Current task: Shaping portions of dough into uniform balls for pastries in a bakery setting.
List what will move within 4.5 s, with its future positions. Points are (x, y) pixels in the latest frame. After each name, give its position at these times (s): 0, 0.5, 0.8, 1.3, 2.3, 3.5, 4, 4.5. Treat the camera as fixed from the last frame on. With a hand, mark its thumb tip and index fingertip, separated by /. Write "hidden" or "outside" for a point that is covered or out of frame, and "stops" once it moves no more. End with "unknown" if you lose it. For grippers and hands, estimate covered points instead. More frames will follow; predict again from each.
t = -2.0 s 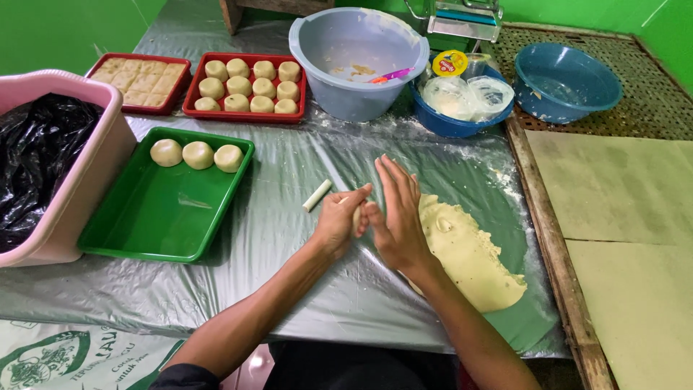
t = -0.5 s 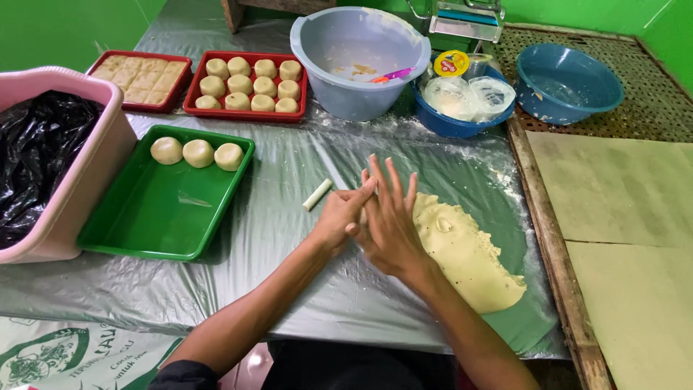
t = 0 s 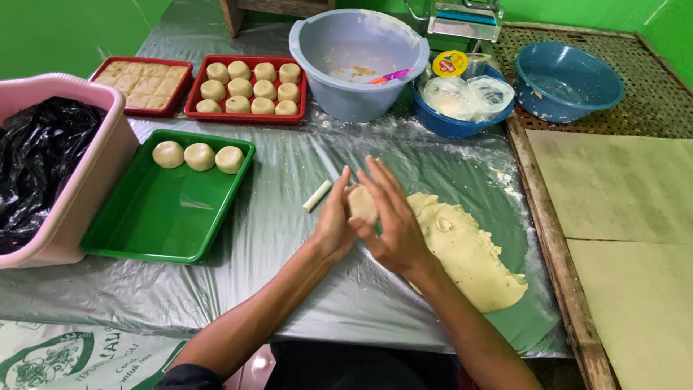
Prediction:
round dough ball: (361, 206) (364, 223) (366, 236) (369, 231) (386, 212) (405, 214) (410, 217) (354, 219)
left hand: (350, 166)/(376, 198) (335, 159)/(379, 162) (332, 177)/(374, 149) (318, 205)/(354, 139) (345, 178)/(370, 121) (391, 226)/(387, 151) (386, 219)/(395, 170) (294, 136)/(332, 122)
right hand: (350, 219)/(359, 172) (338, 269)/(340, 184) (375, 220)/(373, 157) (381, 218)/(377, 156) (403, 186)/(389, 133) (438, 154)/(409, 118) (452, 157)/(413, 117) (350, 255)/(352, 188)

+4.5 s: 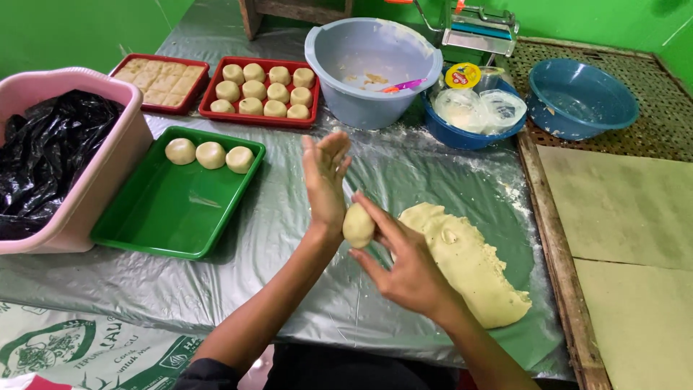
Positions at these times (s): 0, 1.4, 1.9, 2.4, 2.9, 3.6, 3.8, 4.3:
round dough ball: (358, 225) (395, 208) (387, 219) (389, 222) stops
left hand: (303, 141)/(341, 128) (406, 216)/(402, 214) (393, 214)/(390, 206) (397, 229)/(380, 188) (396, 231)/(384, 189) (393, 225)/(379, 182) (396, 234)/(379, 186) (400, 236)/(381, 184)
right hand: (352, 262)/(358, 195) (376, 224)/(378, 186) (368, 224)/(372, 206) (374, 225)/(373, 212) (378, 230)/(379, 211) (370, 237)/(371, 197) (377, 233)/(374, 218) (377, 231)/(371, 209)

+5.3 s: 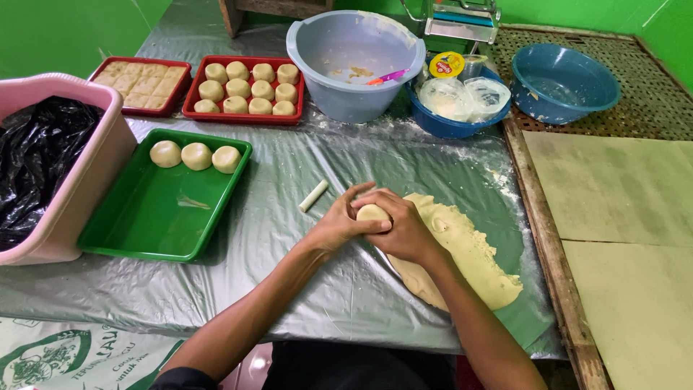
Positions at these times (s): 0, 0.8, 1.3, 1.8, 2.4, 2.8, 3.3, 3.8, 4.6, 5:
left hand: (385, 226)/(373, 184) (381, 220)/(371, 183) (379, 216)/(373, 187) (378, 218)/(369, 184) (379, 221)/(367, 180) (381, 220)/(370, 183) (378, 214)/(364, 178) (378, 208)/(364, 181) (383, 218)/(377, 190) (378, 210)/(373, 185)
right hand: (364, 228)/(359, 208) (357, 230)/(358, 199) (359, 230)/(358, 194) (363, 224)/(361, 198) (359, 226)/(357, 195) (359, 227)/(359, 205) (357, 224)/(359, 195) (356, 227)/(356, 197) (362, 218)/(365, 202) (363, 225)/(362, 190)

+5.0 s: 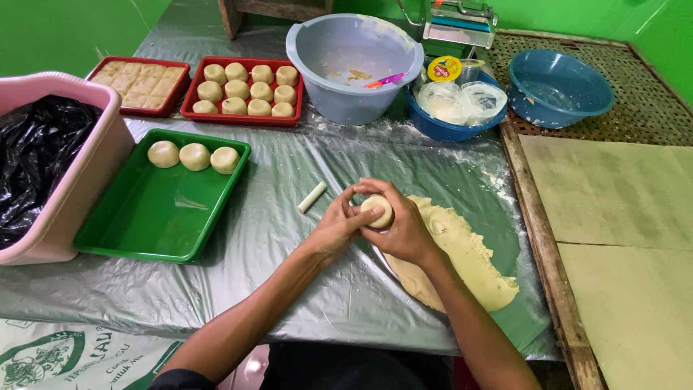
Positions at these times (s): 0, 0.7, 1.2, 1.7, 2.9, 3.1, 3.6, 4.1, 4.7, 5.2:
round dough ball: (377, 210) (378, 213) (380, 214) (395, 211) (369, 92) (369, 99) (248, 92) stops
large flat dough slab: (455, 256) (455, 256) (455, 256) (455, 256) (455, 256) (455, 256) (455, 256) (455, 256) (449, 226) (444, 242)
left hand: (378, 210)/(372, 185) (382, 215)/(369, 180) (387, 225)/(372, 183) (377, 224)/(376, 179) (450, 292)/(462, 267) (448, 296)/(457, 274) (428, 286)/(436, 264) (388, 247)/(395, 230) (423, 182)/(424, 154) (414, 201)/(421, 168)
right hand: (362, 225)/(362, 190) (361, 221)/(365, 202) (368, 227)/(366, 201) (396, 238)/(379, 212) (362, 129)/(371, 107) (368, 135)/(370, 115) (414, 137)/(405, 120) (461, 204)/(457, 187) (455, 175)/(452, 161) (433, 200)/(430, 170)

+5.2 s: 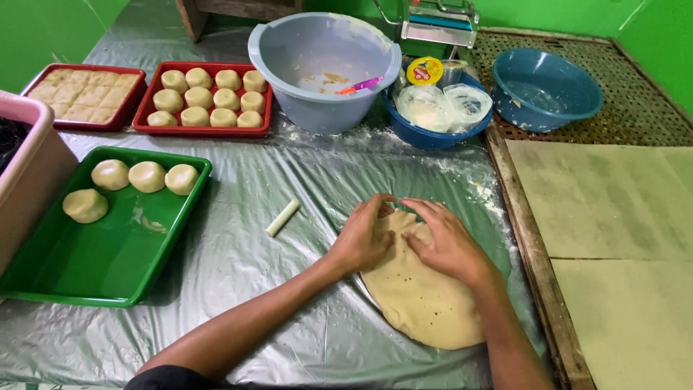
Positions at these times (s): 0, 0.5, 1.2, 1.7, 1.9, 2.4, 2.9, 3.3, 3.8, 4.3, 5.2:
left hand: (388, 239)/(393, 202) (399, 252)/(396, 209) (401, 248)/(398, 243) (400, 249)/(398, 244) (399, 249)/(397, 245) (401, 249)/(403, 244) (400, 247)/(402, 243) (397, 250)/(396, 241) (399, 249)/(392, 238) stops
right hand: (407, 237)/(403, 204) (402, 243)/(403, 235) (412, 234)/(411, 231) (418, 232)/(416, 226) (421, 230)/(419, 224) (431, 225)/(426, 217) (443, 223)/(423, 202) (405, 244)/(410, 227) (408, 235)/(405, 223) (408, 236)/(410, 234) (416, 243)/(412, 215)

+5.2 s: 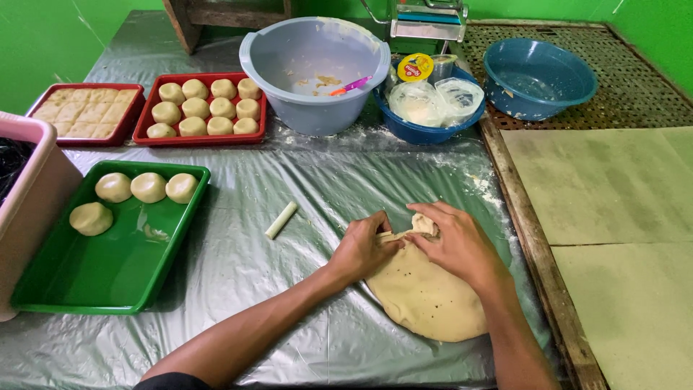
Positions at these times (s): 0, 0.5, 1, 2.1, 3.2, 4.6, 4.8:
torn lump of dough: hidden hidden hidden (463, 212) (355, 212) (391, 227) (391, 229)
left hand: (398, 249)/(388, 239) (398, 248)/(389, 237) (397, 250)/(391, 239) (403, 244)/(393, 237) (386, 201)/(372, 230) (410, 247)/(411, 225) (408, 249)/(411, 228)
right hand: (414, 239)/(410, 211) (422, 237)/(415, 221) (442, 223)/(432, 210) (444, 217)/(452, 196) (418, 227)/(419, 197) (438, 218)/(432, 214) (447, 208)/(440, 203)

